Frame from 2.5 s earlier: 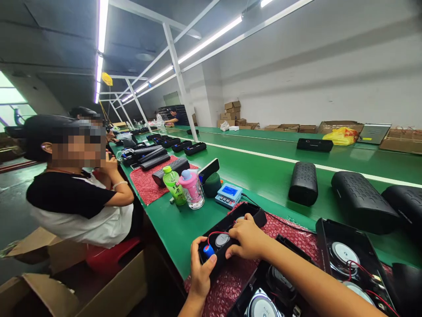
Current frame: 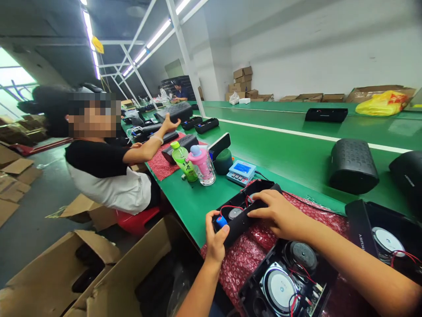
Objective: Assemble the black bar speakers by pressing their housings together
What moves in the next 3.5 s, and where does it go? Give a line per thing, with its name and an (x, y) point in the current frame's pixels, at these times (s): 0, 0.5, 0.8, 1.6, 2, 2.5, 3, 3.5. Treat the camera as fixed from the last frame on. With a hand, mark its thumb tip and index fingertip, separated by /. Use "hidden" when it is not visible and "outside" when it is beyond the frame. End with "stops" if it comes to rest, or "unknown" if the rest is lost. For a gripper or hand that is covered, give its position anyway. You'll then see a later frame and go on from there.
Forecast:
right hand: (267, 220)/(247, 216) (266, 224)/(245, 216) (262, 222)/(245, 217) (262, 224)/(248, 225) (252, 220)/(245, 209) (249, 219)/(247, 216) (245, 208)/(247, 214) (242, 230)/(246, 214)

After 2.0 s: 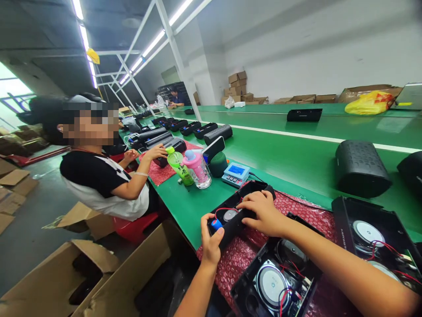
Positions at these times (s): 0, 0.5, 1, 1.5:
right hand: (244, 220)/(237, 209) (242, 219)/(240, 217) (238, 209)/(240, 214) (236, 230)/(239, 215)

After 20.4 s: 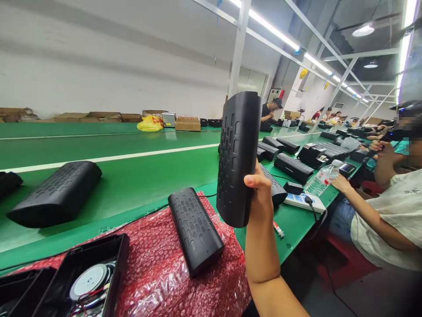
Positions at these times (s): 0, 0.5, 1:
black patterned speaker cover: (255, 154) (256, 149) (141, 260)
black patterned speaker cover: (236, 160) (233, 164) (102, 286)
right hand: (245, 178)/(243, 144) (243, 179)/(239, 145) outside/(157, 205)

